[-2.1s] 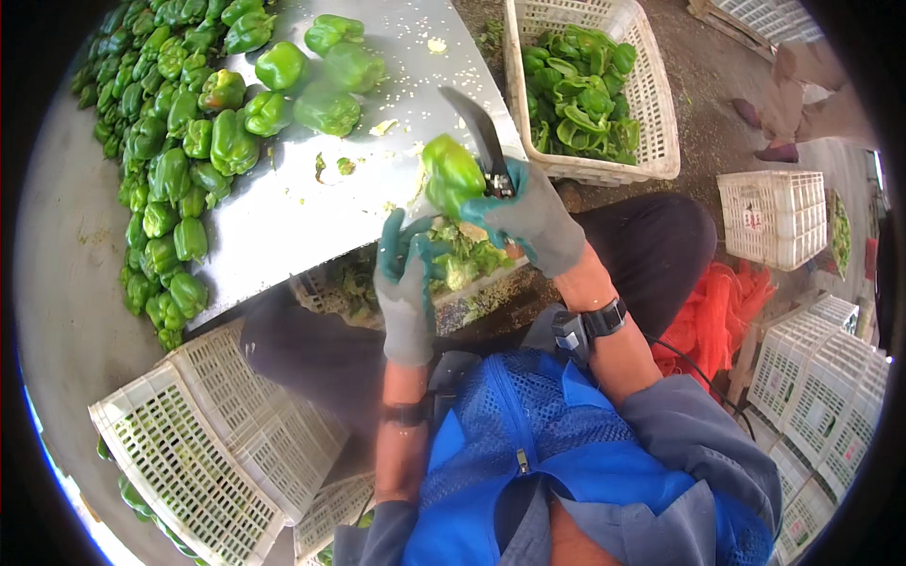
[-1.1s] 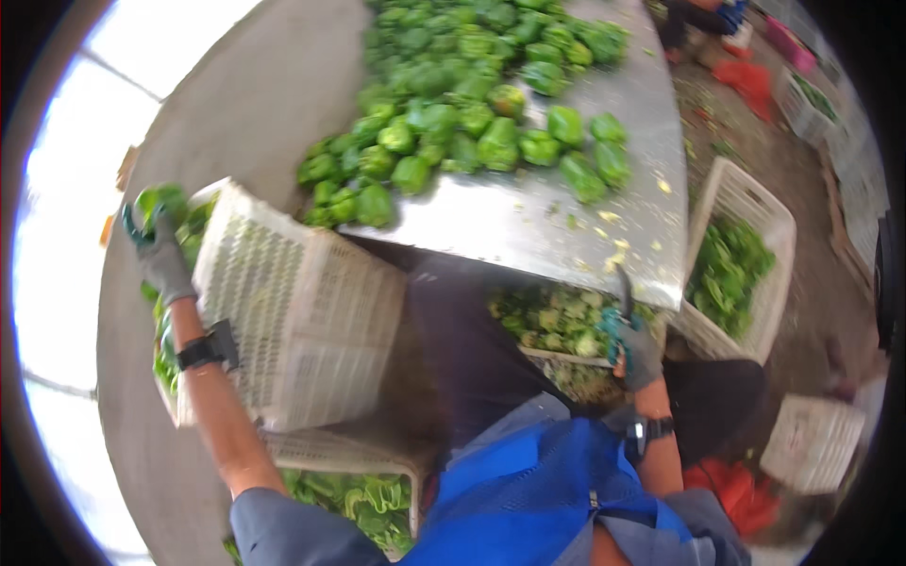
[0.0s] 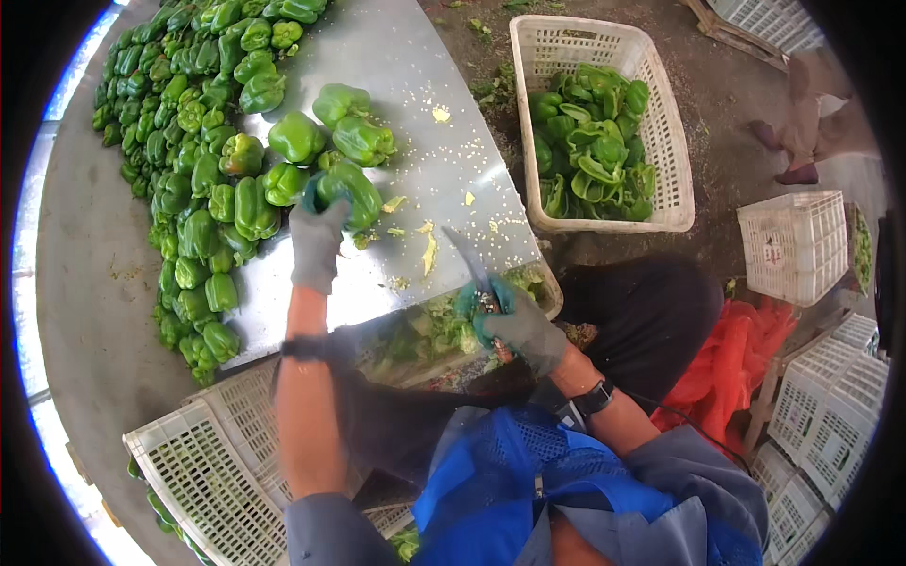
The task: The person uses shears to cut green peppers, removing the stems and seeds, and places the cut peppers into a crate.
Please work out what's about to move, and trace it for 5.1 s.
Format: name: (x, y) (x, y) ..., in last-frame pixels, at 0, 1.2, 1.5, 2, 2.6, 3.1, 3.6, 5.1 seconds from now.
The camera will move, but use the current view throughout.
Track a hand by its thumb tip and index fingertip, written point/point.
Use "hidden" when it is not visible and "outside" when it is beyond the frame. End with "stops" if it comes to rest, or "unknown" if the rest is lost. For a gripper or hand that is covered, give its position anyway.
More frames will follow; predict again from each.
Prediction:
curved knife: (478, 276) hidden hidden (424, 243) (377, 310) (395, 186) (506, 253) (486, 288)
green pepper: (350, 194) (376, 238) (383, 263) (365, 300) (369, 309) (346, 300) (407, 152) hidden
green pepper half: hidden hidden hidden (404, 208) (404, 208) (384, 212) (459, 267) (449, 315)
left hand: (342, 193)/(337, 178) (392, 254)/(353, 230) (374, 260)/(365, 244) (322, 305)/(356, 267) (348, 316)/(372, 288) (359, 292)/(327, 284) (352, 158)/(361, 118) (456, 330)/(444, 299)
right hand: (475, 323)/(462, 298) (424, 267)/(427, 255) (419, 301)/(423, 280) (413, 267)/(418, 273) (398, 331)/(399, 312) (394, 225)/(418, 197) (469, 272)/(485, 268) (460, 330)/(464, 317)

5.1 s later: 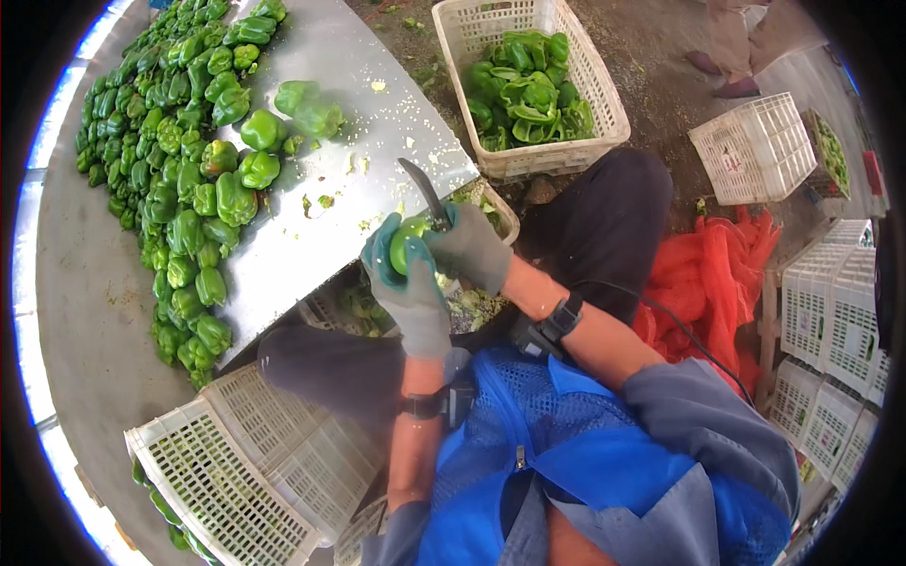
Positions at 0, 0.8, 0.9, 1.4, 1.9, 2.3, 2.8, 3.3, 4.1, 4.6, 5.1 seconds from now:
curved knife: (433, 207) (448, 215) (424, 244) (412, 204) (414, 154) (416, 116) (493, 125) (436, 177) hidden hidden (384, 208)
green pepper half: (409, 245) (389, 255) (386, 255) (331, 257) (352, 247) (337, 261) hidden hidden hidden hidden hidden
green pepper: (320, 117) (320, 117) (320, 117) (320, 117) (307, 131) (384, 148) (448, 155) (351, 216) (351, 223) (365, 208) (337, 246)
left hand: (409, 241)/(395, 219) (342, 255)/(375, 223) (356, 251)/(376, 223) (319, 248)/(304, 233) (361, 236)/(322, 225) (320, 246)/(312, 239) (364, 125)/(369, 119) (376, 224)/(337, 208) (373, 232)/(352, 210) (364, 226)/(350, 213) (323, 248)/(337, 230)
right hand: (414, 245)/(421, 241) (432, 229)/(448, 213) (417, 255)/(423, 233) (397, 237)/(421, 230) (318, 139)/(324, 123) (388, 144)/(396, 147) (474, 151)/(461, 131) (421, 212)/(419, 199) (396, 235)/(387, 206) (402, 234)/(402, 217) (390, 237)/(371, 220)

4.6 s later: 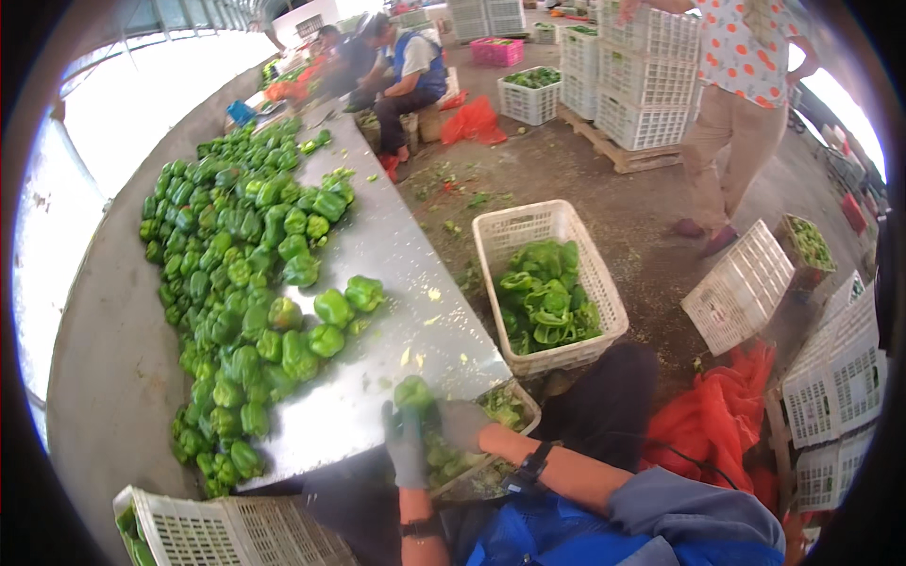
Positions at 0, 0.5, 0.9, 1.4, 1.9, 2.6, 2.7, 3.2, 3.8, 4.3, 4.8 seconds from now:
curved knife: hidden (429, 399) (415, 390) (406, 417) (424, 411) (449, 402) (453, 401) (470, 395) (523, 403) (507, 395) (481, 402)
green pepper: (412, 396) (390, 422) (398, 429) (401, 425) (376, 417) (373, 417) (367, 421) (382, 449) (453, 369) hidden hidden
green pepper half: hidden (421, 384) (402, 376) (380, 340) (380, 340) (397, 365) (404, 371) (448, 414) (494, 417) (498, 419) (477, 426)
left hand: (410, 411)/(396, 398) (379, 423)/(390, 410) (375, 434)/(391, 413) (382, 428)/(399, 408) (352, 422)/(369, 402) (394, 416)/(381, 407) (392, 412)/(381, 416) (393, 441)/(383, 426) (403, 354)/(447, 339) (497, 415)/(496, 389) (488, 434)/(476, 410)
right hand: (440, 421)/(439, 407) (433, 421)/(416, 407) (419, 415)/(430, 407) (414, 434)/(421, 424) (423, 423)/(435, 409) (409, 356)/(410, 351) (422, 372)/(423, 363) (464, 421)/(464, 404) (507, 424)/(506, 423) (506, 424)/(506, 399) (485, 426)/(496, 405)

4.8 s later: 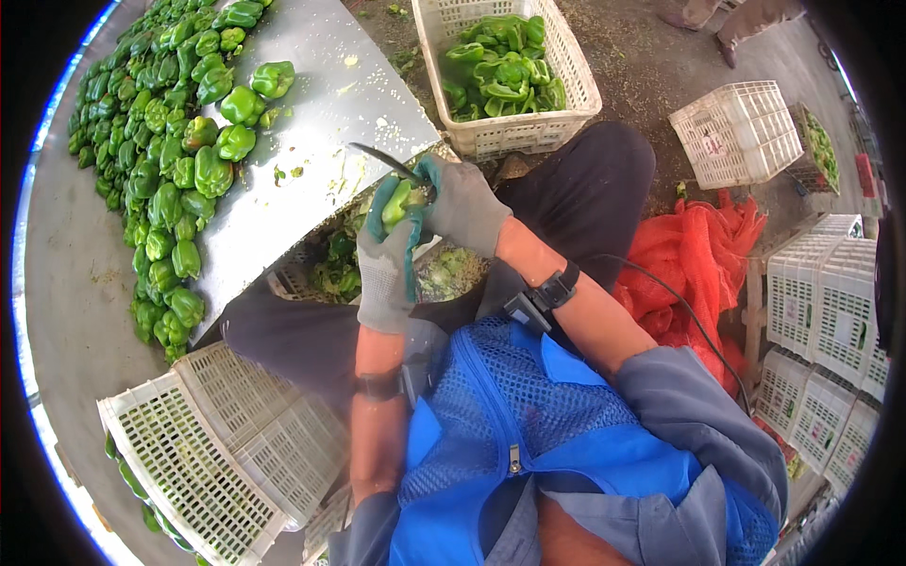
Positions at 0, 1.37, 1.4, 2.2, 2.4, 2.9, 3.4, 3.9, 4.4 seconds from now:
curved knife: (408, 173) (400, 194) (411, 188) (367, 227) (344, 126) (396, 101) (498, 48) (348, 161) (336, 173)
green pepper half: (402, 204) (365, 246) (367, 245) (332, 225) (307, 171) (366, 129) (454, 56) hidden hidden
green pepper: (235, 141) (235, 141) (235, 141) (235, 141) (235, 141) (245, 146) (304, 170) (316, 172) (322, 173)
left hand: (411, 212)/(402, 183) (320, 242)/(352, 206) (318, 241)/(351, 207) (300, 231)/(321, 204) (255, 201)/(291, 180) (258, 149)/(230, 131) (326, 171)/(284, 155) (300, 174)/(307, 176) (314, 181)/(306, 185)
right hand: (413, 204)/(428, 178) (386, 248)/(391, 242) (388, 235)/(392, 233) (363, 237)/(353, 212) (324, 171)/(331, 169) (375, 121)/(379, 121) (469, 54)/(478, 63) (355, 181)/(362, 167) (352, 190)/(356, 177)

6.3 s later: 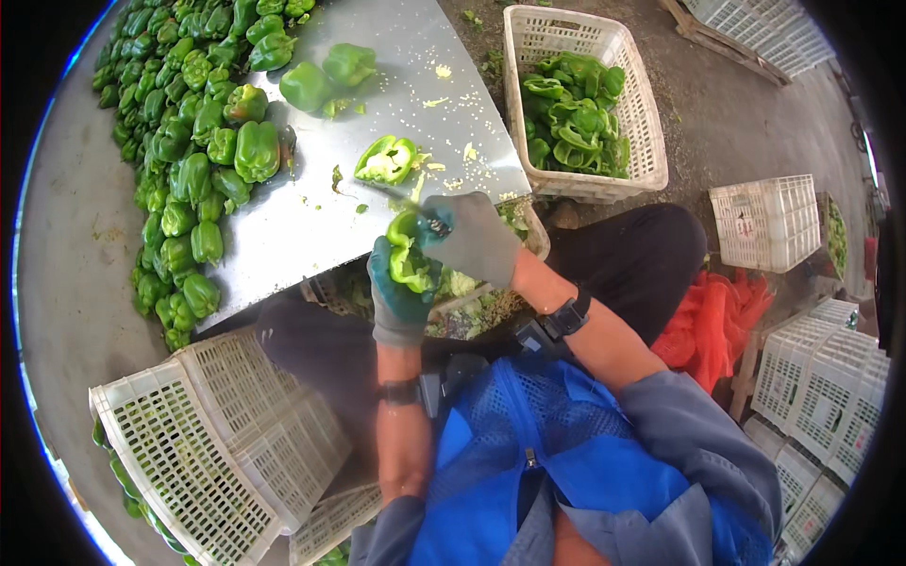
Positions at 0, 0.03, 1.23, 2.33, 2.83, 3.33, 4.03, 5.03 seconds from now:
curved knife: (423, 215) (432, 207) (530, 189) (499, 202) (492, 220) (457, 307) (498, 131) (465, 132)
green pepper: (411, 252) (412, 251) (469, 46) hidden hidden hidden hidden hidden
green pepper half: (386, 160) (386, 160) (504, 206) (464, 242) (436, 249) (415, 252) (460, 151) hidden
green pepper: (306, 86) (306, 86) (306, 86) (306, 86) (306, 86) (306, 86) (306, 86) (417, 157)
left hand: (419, 255)/(380, 231) (419, 255)/(376, 231) (412, 62)/(410, 58) (461, 239)/(451, 208) (442, 249)/(426, 215) (399, 244)/(414, 224) (376, 116)/(339, 91) (434, 158)/(405, 120)
right hand: (424, 244)/(426, 226) (425, 244)/(433, 227) (497, 213)/(497, 210) (476, 245)/(486, 237) (477, 245)/(495, 232) (455, 330)/(464, 294) (478, 161)/(475, 149) (466, 152)/(468, 144)

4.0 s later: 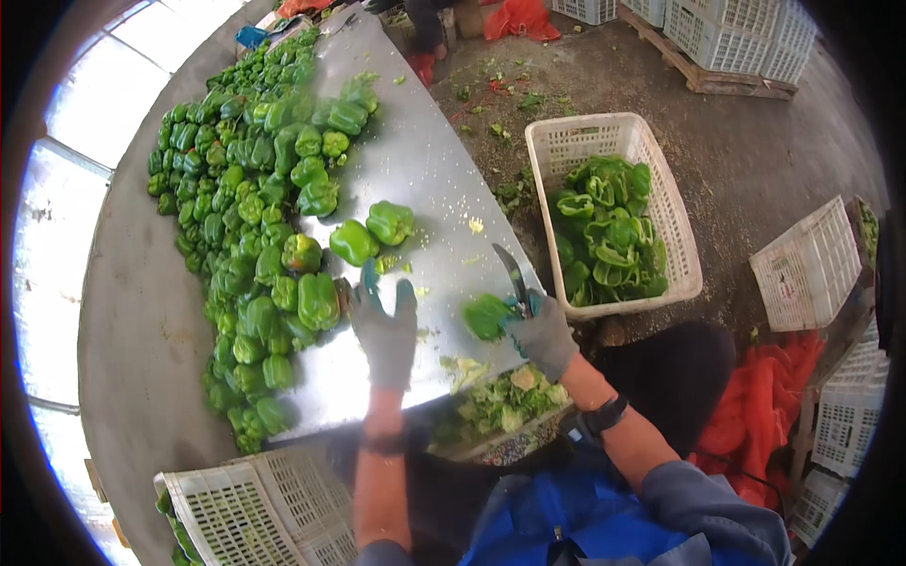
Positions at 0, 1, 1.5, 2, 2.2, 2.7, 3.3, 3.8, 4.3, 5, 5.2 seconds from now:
curved knife: (518, 287) (489, 291) (475, 309) (473, 351) (467, 350) (451, 347) (429, 339) (452, 321) (473, 315) (469, 316) (473, 309)
green pepper: (354, 242) (451, 313) (450, 315) (444, 330) (437, 343) (410, 369) (426, 369) (392, 381) (378, 381) (357, 481) outside
green pepper half: hidden hidden hidden hidden hidden (440, 342) (440, 342) (437, 352) (456, 360) (468, 334) (474, 330)
left hand: (407, 286)/(370, 262) (465, 320)/(433, 288) (461, 326)/(420, 309) (446, 337)/(420, 323) (437, 350)/(428, 336) (385, 386)/(394, 355) (422, 384)/(411, 357) (363, 395)/(381, 357) (357, 380)/(366, 359) (337, 494)/(337, 471) outside
right hand: (503, 321)/(500, 307) (492, 313)/(494, 300) (483, 336)/(495, 322) (484, 364)/(485, 352) (479, 374)/(480, 364) (447, 366)/(453, 376) (434, 363)/(449, 341) (443, 362)/(446, 356) (469, 355)/(468, 345) (461, 352)/(471, 332) (467, 346)/(478, 331)

